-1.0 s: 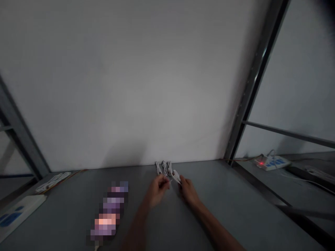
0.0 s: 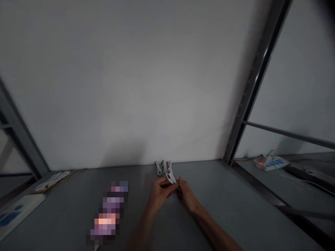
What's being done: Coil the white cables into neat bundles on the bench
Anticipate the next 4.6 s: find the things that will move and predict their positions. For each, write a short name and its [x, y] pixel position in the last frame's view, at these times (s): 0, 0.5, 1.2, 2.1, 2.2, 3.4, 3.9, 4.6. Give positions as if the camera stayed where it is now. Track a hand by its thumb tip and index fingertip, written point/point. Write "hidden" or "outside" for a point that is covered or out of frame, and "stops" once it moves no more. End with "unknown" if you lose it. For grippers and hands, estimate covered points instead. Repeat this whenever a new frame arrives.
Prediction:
white cable bundle: [171, 178] [171, 180] [174, 181] [175, 182] [174, 184] stops
left hand: [179, 184]/[177, 185] [176, 181]/[174, 180] [177, 184]/[175, 185] [175, 184]/[175, 187] [175, 185]/[173, 189] [170, 186]/[170, 187] [170, 184]/[170, 187] [171, 184]/[172, 187]
right hand: [179, 177]/[173, 196] [173, 177]/[173, 188] [175, 177]/[178, 190] [178, 179]/[181, 192] [177, 180]/[180, 194] [174, 176]/[168, 181] [171, 183]/[167, 181] [173, 185]/[168, 183]

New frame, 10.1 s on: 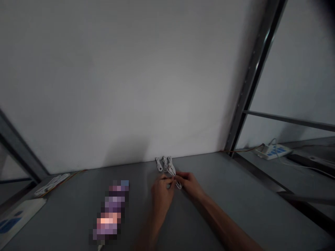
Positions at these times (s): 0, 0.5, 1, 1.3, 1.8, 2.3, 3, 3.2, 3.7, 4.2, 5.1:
left hand: [174, 180]/[176, 179] [174, 180]/[177, 182] [172, 180]/[175, 180] [171, 180]/[177, 178] [169, 178]/[175, 177] [170, 179]/[176, 178] [169, 179]/[173, 183] [168, 180]/[173, 183] [171, 178]/[174, 183] [171, 181]/[174, 183] [168, 183]/[174, 183]
right hand: [173, 176]/[169, 176] [172, 177]/[169, 178] [172, 179]/[168, 181] [172, 180]/[171, 188] [172, 181]/[171, 189] [174, 184]/[176, 190] [173, 187]/[176, 193] [172, 186]/[173, 193] [172, 183]/[174, 189] [173, 183]/[174, 188] [171, 182]/[171, 190]

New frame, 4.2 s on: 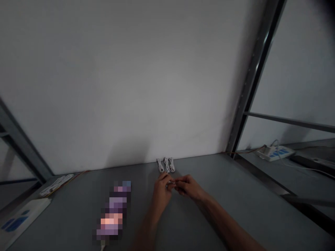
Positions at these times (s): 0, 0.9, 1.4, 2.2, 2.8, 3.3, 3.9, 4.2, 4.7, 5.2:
right hand: [175, 183]/[175, 189] [172, 183]/[173, 191] [172, 183]/[176, 189] [173, 182]/[174, 189] [173, 181]/[172, 188] [171, 181]/[171, 189] [171, 182]/[167, 186] [172, 183]/[170, 189] [172, 187]/[175, 192] [174, 189]/[177, 195]

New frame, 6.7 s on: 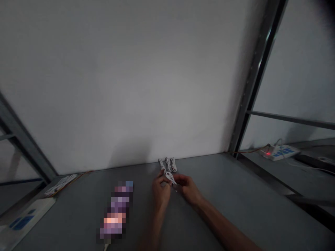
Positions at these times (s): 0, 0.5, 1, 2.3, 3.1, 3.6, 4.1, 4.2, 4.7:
white cable bundle: [172, 179] [175, 185] [176, 188] [148, 178] [145, 189] stops
white cable bundle: [162, 165] [162, 165] [162, 165] [160, 161] [172, 176] [176, 179] [177, 181] [179, 181] [175, 186]
right hand: [171, 186]/[170, 182] [170, 187]/[175, 185] [173, 185]/[179, 191] [159, 170]/[157, 162] [177, 180]/[179, 176] [178, 177]/[181, 183] [181, 180]/[183, 184] [180, 176]/[183, 182] [176, 184]/[180, 188]

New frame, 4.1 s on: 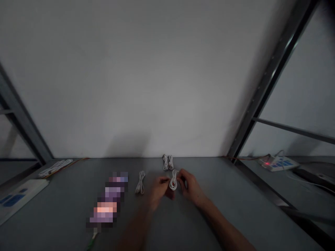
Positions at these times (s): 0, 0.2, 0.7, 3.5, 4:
white cable bundle: [173, 181] [175, 180] [171, 185] [174, 189] [173, 187]
left hand: [173, 177]/[176, 183] [175, 180]/[174, 172] [173, 178]/[172, 180] [171, 187]/[173, 188] [164, 189]/[166, 190]
right hand: [177, 179]/[179, 184] [177, 176]/[179, 182] [172, 183]/[175, 187] [180, 188]/[180, 192] [180, 187]/[180, 192]

